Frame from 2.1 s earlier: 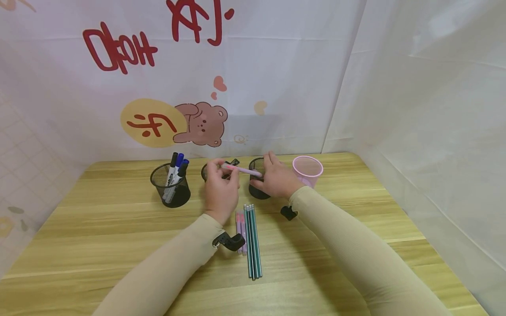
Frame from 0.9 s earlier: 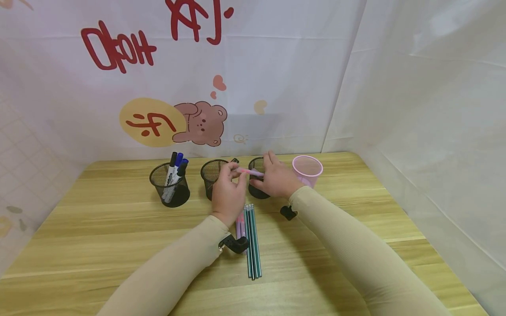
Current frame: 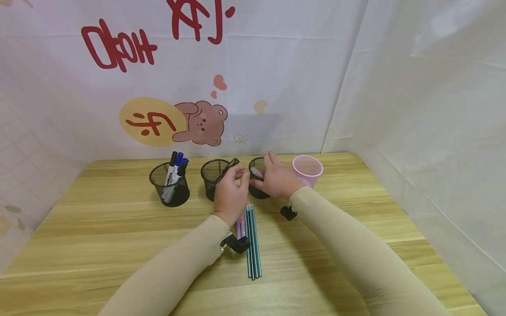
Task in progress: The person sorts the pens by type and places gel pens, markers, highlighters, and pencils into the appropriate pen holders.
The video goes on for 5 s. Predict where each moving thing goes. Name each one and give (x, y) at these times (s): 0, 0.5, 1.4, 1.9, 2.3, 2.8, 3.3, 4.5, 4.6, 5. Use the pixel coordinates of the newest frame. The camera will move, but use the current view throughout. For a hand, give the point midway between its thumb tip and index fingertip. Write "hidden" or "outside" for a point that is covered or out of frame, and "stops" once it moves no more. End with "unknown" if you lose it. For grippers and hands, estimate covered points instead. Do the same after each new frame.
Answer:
left hand: (246, 170) (249, 176) (242, 203) (241, 212) (240, 215) (236, 215) (236, 219) (239, 213) (240, 212) (242, 208)

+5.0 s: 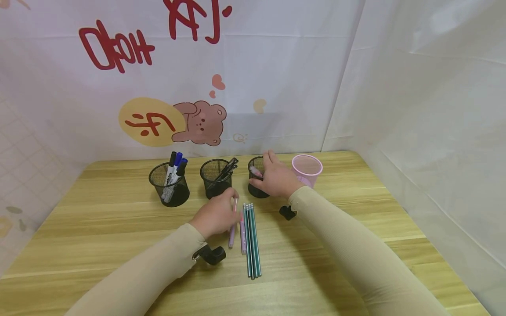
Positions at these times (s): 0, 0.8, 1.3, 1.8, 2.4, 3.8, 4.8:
pink highlighter: (233, 225) (239, 212) (242, 202) (241, 191) (236, 174) (243, 168) (253, 172)
left hand: (241, 207) (240, 197) (238, 187) (233, 177) (222, 165) (232, 163) (243, 167)

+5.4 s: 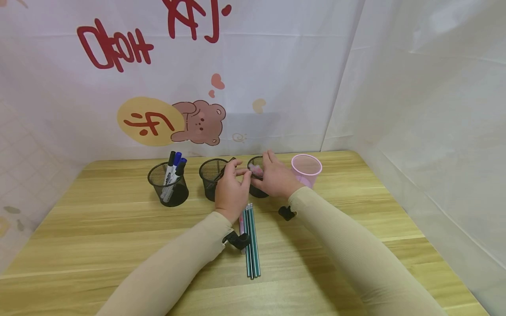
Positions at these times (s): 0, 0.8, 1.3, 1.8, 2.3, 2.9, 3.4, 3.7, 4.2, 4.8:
left hand: (246, 166) (247, 174) (248, 189) (247, 203) (243, 217) (241, 220) (239, 220) (238, 224) (238, 222) (239, 215)

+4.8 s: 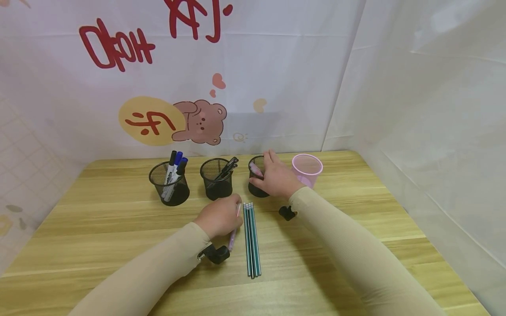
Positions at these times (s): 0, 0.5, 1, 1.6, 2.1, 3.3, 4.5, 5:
pink highlighter: (235, 228) (238, 222) (243, 211) (246, 197) (245, 183) (238, 164) (245, 168) (250, 170)
left hand: (240, 215) (243, 205) (245, 193) (245, 181) (237, 170) (227, 158) (236, 162) (241, 162)

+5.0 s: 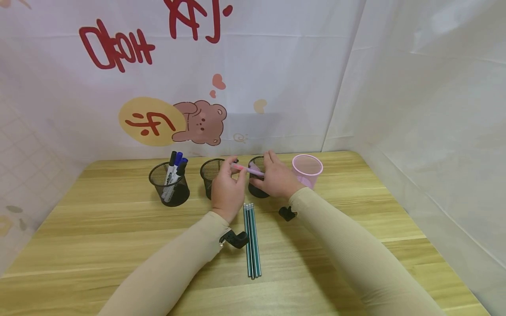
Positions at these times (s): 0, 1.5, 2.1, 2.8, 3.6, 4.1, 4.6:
pink highlighter: (250, 170) (260, 173) stops
left hand: (241, 162) (254, 177) (257, 197) (250, 202) (244, 205) (242, 210) (244, 211)
right hand: (258, 166) (257, 166) (259, 166) (260, 167) (300, 149) (302, 162) (301, 165)

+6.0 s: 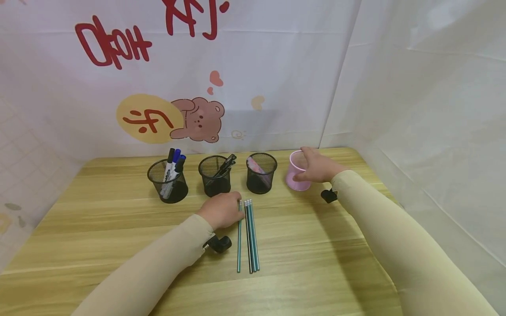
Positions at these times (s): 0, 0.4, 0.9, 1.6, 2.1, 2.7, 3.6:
green pencil: (240, 236) (234, 236) (233, 235) (233, 234) (245, 222) (256, 183) (259, 151)
left hand: (242, 208) (241, 211) (240, 212) (244, 202) (249, 185) (239, 156) (233, 138)

